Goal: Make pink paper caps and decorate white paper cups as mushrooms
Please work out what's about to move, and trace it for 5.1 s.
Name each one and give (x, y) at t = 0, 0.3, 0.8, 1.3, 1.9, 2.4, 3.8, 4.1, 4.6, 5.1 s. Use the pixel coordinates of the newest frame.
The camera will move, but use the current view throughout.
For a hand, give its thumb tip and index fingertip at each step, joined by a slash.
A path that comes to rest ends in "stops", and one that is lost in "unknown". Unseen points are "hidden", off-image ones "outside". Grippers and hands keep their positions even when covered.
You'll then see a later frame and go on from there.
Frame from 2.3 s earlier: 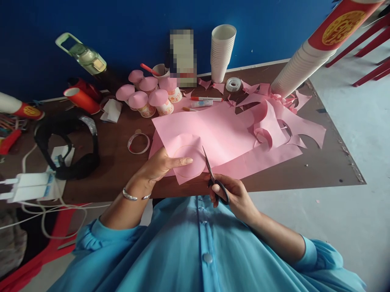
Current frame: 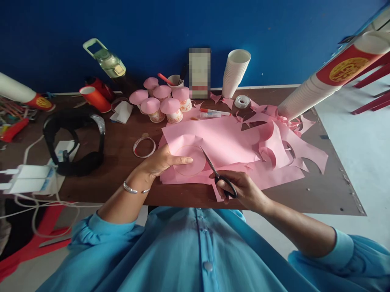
black-handled scissors: (217, 175) (216, 174) (217, 177) (218, 177) (220, 177) (227, 179) (220, 179) (222, 176) (212, 168) (214, 169)
left hand: (196, 160)/(201, 136) (196, 160)/(201, 137) (195, 162)/(200, 138) (195, 163)/(202, 141) (194, 152)/(196, 144) (193, 146)/(194, 142) (197, 152)/(199, 144) (200, 153)/(202, 149) (198, 158)/(201, 148) (200, 159)/(202, 150)
right hand: (217, 179)/(211, 182) (216, 178)/(208, 181) (217, 181)/(210, 184) (217, 182)/(211, 184) (220, 179)/(217, 189) (228, 182)/(225, 195) (218, 182)/(216, 192) (218, 180)/(220, 190) (213, 171)/(210, 178) (216, 175)/(217, 182)

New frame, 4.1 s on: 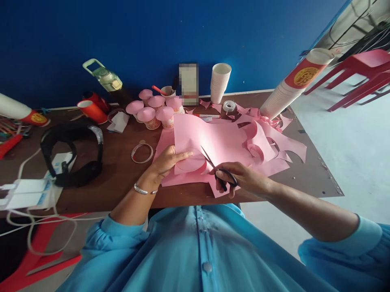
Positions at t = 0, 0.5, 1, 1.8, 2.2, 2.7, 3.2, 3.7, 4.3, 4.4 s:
black-handled scissors: (216, 170) (207, 165) (209, 166) (210, 167) (210, 167) (211, 168) (211, 168) (212, 169) stops
left hand: (195, 153)/(196, 150) (194, 157)/(196, 149) (195, 158)/(197, 151) (196, 160)/(197, 151) stops
right hand: (212, 172)/(216, 184) (208, 167)/(206, 175) (210, 170)/(212, 178) (211, 173)/(214, 181) (213, 174)/(215, 180) stops

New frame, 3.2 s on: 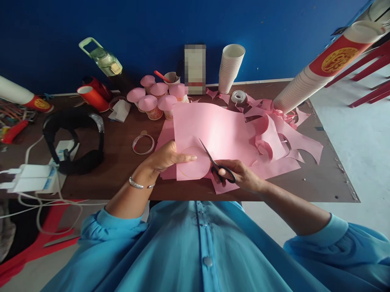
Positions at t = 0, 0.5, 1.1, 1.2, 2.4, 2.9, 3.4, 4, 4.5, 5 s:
pink paper sheet: (212, 135) (212, 134) (213, 134) (213, 134) (213, 136) (214, 137) (215, 140) (215, 142) (216, 144) (218, 141)
left hand: (199, 158)/(202, 144) (198, 160)/(203, 143) (198, 159)/(204, 142) (198, 158)/(204, 145) (197, 161)/(204, 146) (197, 161)/(204, 148) (196, 164)/(203, 150) (196, 163)/(202, 149) (195, 162)/(202, 150) (184, 152)/(192, 146)
right hand: (217, 171)/(219, 180) (218, 173)/(221, 180) (219, 176)/(220, 179) (219, 176)/(219, 179) (220, 176)/(221, 181) (222, 176)/(215, 178) (222, 177)/(212, 176) (222, 176)/(221, 183) (222, 177)/(225, 183) (218, 167)/(208, 165)

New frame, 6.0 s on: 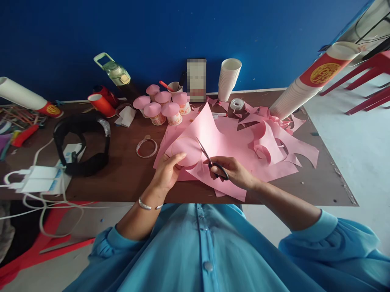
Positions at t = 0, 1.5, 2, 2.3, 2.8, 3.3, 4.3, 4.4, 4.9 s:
left hand: (188, 152)/(185, 156) (190, 153)/(185, 159) (190, 153)/(191, 152) (190, 153)/(190, 146) (189, 153)/(190, 140) (187, 153)/(188, 141) (185, 147)/(186, 143) (187, 147)/(187, 144) (190, 150)/(193, 141)

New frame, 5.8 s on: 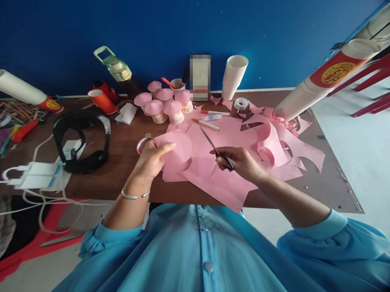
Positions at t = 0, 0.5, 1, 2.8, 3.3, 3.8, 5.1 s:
black-handled scissors: (217, 152) (204, 187) (206, 190) (213, 138) (211, 136) (208, 134) (215, 138)
pink paper circle: (175, 149) (163, 137) (168, 139) (188, 130) hidden hidden (193, 133)
left hand: (176, 143)/(178, 137) (164, 134)/(165, 130) (169, 136)/(170, 135) (195, 127)/(191, 128) unknown
right hand: (214, 157)/(210, 155) (212, 187)/(208, 182) (212, 189)/(209, 184) (207, 143)/(206, 137) (205, 142)/(205, 141) (204, 141)/(204, 140) (207, 146)/(210, 136)

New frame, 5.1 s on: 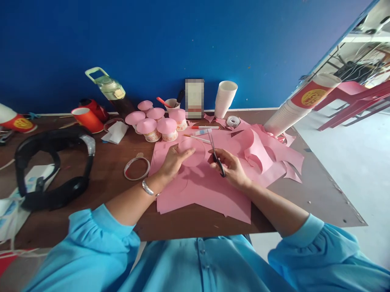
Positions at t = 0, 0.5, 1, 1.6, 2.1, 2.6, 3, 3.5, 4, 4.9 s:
left hand: (196, 149)/(187, 158) (198, 146)/(193, 146) (200, 147)/(199, 150) (199, 148)/(199, 151) (200, 148)/(199, 148) (201, 146)/(198, 153) (201, 146)/(196, 153) (198, 145)/(193, 150) (197, 145)/(201, 133) (195, 142)/(198, 131)
right hand: (208, 164)/(209, 154) (207, 168)/(204, 161) (208, 167)/(204, 162) (208, 167)/(211, 169) (209, 166)/(208, 167) (210, 167)/(205, 164) (210, 167)/(206, 165) stops

